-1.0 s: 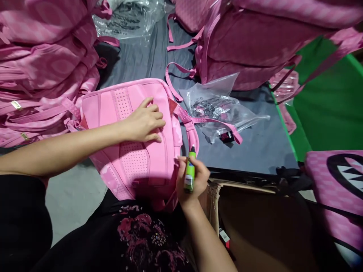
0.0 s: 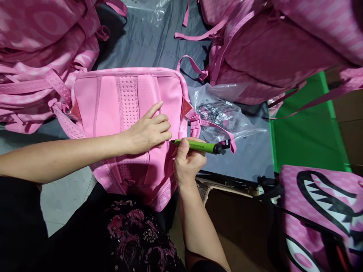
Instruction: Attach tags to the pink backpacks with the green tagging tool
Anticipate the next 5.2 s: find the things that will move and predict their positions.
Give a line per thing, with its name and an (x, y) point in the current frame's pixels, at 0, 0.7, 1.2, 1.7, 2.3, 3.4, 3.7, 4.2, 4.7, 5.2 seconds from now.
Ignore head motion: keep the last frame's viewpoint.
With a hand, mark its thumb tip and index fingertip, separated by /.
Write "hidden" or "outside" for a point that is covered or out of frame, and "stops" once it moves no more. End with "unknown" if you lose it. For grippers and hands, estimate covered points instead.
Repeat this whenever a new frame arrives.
pink backpack: (130, 134) (135, 147) (120, 185) (136, 190) (137, 178) (140, 170) stops
green tagging tool: (200, 146) (199, 148) (175, 169) (145, 194) (166, 168) (163, 155) (165, 155) (159, 152) (154, 153) (156, 154)
left hand: (167, 135)/(163, 138) (160, 137)/(160, 127) (161, 194)/(140, 175) (140, 144)/(152, 111) (143, 144)/(160, 114) (152, 139)/(176, 126) (146, 135)/(167, 112) (144, 140)/(163, 108) (143, 139)/(161, 109) (142, 137)/(161, 109)

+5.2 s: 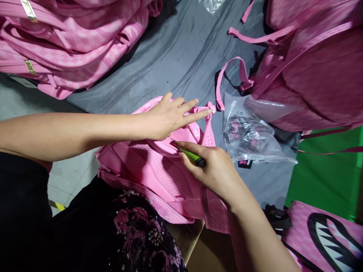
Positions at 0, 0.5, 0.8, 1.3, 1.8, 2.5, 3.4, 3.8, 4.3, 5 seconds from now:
pink backpack: (162, 166) (164, 167) (167, 169) (169, 172) (171, 175) (170, 170) (168, 169) (167, 170) (166, 169) (159, 163)
green tagging tool: (191, 156) (193, 157) (175, 152) (171, 149) (174, 151) (165, 143) (164, 143) (165, 144) (162, 143) (270, 173)
black and pink tag: (245, 163) (245, 163) (245, 163) (245, 163) (245, 163) (245, 163) (245, 163) (245, 163) (245, 163) (258, 163)
left hand: (174, 133)/(211, 109) (163, 133)/(202, 98) (150, 133)/(191, 99) (150, 131)/(192, 101) (153, 128)/(191, 103) (150, 123)/(189, 102) (147, 122)/(179, 93) (149, 123)/(179, 94) (149, 121)/(177, 95) (149, 118)/(173, 95)
right hand: (181, 153)/(173, 143) (180, 154)/(174, 144) (165, 150)/(161, 138) (165, 149)/(160, 139) (167, 150)/(161, 137) (160, 144)/(154, 132) (158, 141)/(154, 130) (156, 141)/(153, 129) (157, 141)/(153, 129) (267, 169)/(270, 167)

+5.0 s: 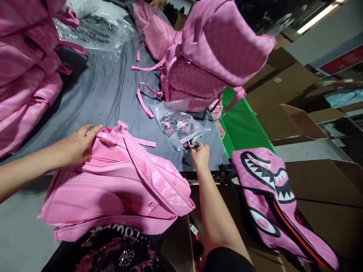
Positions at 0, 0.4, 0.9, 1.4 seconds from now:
pink backpack: (116, 185) (119, 184) (116, 198) (109, 197)
green tagging tool: (196, 147) (209, 153) (125, 156) (106, 165)
black and pink tag: (188, 144) (198, 149) (107, 154) hidden
left hand: (90, 152)/(101, 127) (92, 152)/(102, 126) (90, 158)/(95, 126) (89, 174)/(65, 143)
right hand: (193, 145)/(194, 143) (196, 149)/(199, 152) (124, 157)/(114, 154) (108, 164)/(109, 167)

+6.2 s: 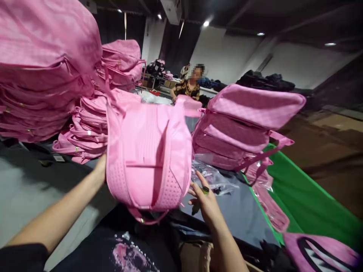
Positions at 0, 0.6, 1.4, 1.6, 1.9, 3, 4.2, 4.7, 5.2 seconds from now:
green tagging tool: (203, 190) (149, 180) (181, 205) (180, 203) (177, 194) (197, 185) (192, 184) (192, 186) (174, 192)
pink backpack: (149, 155) (147, 187) (153, 184) (154, 182) (154, 178) (154, 176) (156, 172) (150, 176) (156, 209)
left hand: (125, 148)/(125, 150) (145, 217)/(150, 205) (178, 176)/(173, 172) (173, 161)/(169, 154) (179, 178)/(173, 171) (175, 181)/(173, 175) (176, 181)/(171, 179) (165, 173)/(162, 172) (159, 188)/(156, 183)
right hand: (192, 181)/(196, 172) (146, 181)/(148, 172) (177, 204)/(180, 196) (177, 203)/(179, 195) (176, 197)/(177, 187) (193, 179)/(189, 182) (185, 178)/(183, 183) (185, 181)/(186, 179) (170, 193)/(168, 182)

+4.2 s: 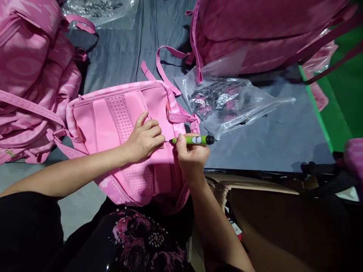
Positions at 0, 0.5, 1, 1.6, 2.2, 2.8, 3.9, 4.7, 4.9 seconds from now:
green tagging tool: (193, 141) (190, 157) (143, 208) (121, 189) (147, 160) (144, 150) (137, 151) (129, 156) (128, 157)
pink backpack: (129, 144) (117, 159) (127, 225) (132, 199) (142, 186) (140, 181) (136, 180) (137, 186) (139, 185)
left hand: (165, 143)/(159, 141) (139, 144)/(135, 143) (127, 186)/(123, 173) (124, 147)/(130, 113) (133, 142)/(143, 119) (132, 140)/(136, 116) (129, 137)/(138, 117) (110, 150)/(119, 121) (107, 147)/(117, 121)
right hand: (179, 135)/(177, 142) (174, 153)/(176, 145) (142, 200)/(122, 195) (116, 182)/(104, 179) (137, 161)/(137, 152) (135, 155)/(134, 153) (130, 155)/(129, 154) (122, 159)/(120, 157) (120, 160)/(119, 157)

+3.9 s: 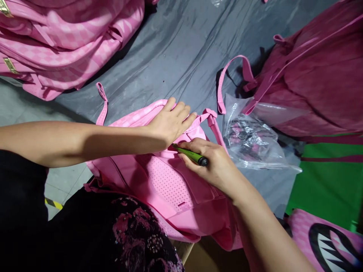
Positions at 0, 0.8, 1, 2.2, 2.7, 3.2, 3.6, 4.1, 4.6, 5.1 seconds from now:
green tagging tool: (191, 155) (177, 155) (176, 155) (157, 142) (153, 140) (156, 140) (333, 216) (257, 164) (271, 175) (294, 240)
pink backpack: (162, 175) (162, 176) (163, 176) (167, 173) (166, 174) (164, 173) (139, 158) (136, 157) (135, 155) (156, 180)
left hand: (176, 131)/(195, 115) (146, 132)/(180, 109) (146, 128)/(177, 108) (138, 118)/(166, 93) (138, 118)/(166, 94) (138, 119)/(165, 94) (143, 113)/(163, 92) (144, 113)/(162, 90) (144, 111)/(159, 90) (242, 194)/(262, 187)
right hand: (180, 154)/(175, 152) (168, 154)/(163, 149) (167, 154)/(162, 148) (147, 140)/(144, 134) (146, 139)/(145, 134) (146, 138)/(143, 134) (301, 181)/(291, 164) (256, 161)/(260, 157) (273, 178)/(266, 172) (282, 215)/(266, 199)

